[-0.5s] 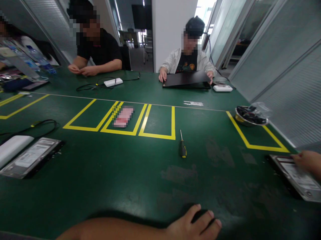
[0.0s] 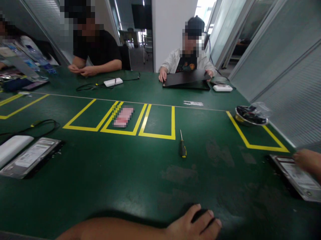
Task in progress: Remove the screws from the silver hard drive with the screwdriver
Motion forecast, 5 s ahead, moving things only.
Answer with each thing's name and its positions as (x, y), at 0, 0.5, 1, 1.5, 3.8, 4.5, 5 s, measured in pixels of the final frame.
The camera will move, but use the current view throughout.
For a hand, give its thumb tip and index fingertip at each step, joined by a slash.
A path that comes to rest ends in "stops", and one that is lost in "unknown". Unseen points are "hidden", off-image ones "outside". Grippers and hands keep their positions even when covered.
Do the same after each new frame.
silver hard drive: (33, 157) (33, 157) (33, 157) (33, 157) (51, 146) (140, 159) (154, 174)
left hand: outside outside outside outside (53, 156)/(34, 149) (141, 177)/(133, 158) (149, 180)/(149, 172)

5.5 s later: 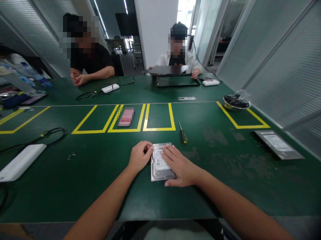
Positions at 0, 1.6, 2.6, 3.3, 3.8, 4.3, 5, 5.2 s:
left hand: (152, 147)/(152, 147) (151, 149)/(154, 145) (77, 162)/(72, 165) (71, 159)/(67, 163) (72, 160)/(68, 161) (89, 150)/(93, 153) (145, 140)/(145, 143) (147, 140)/(149, 144)

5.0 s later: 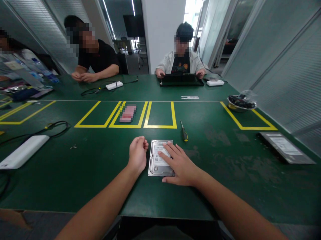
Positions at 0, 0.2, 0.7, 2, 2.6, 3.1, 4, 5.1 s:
left hand: (145, 135)/(144, 139) (147, 136)/(148, 139) (149, 136)/(152, 143) (155, 138)/(155, 142) (154, 138)/(154, 141) (157, 141)/(156, 140) (151, 139)/(152, 137) (153, 140)/(153, 140)

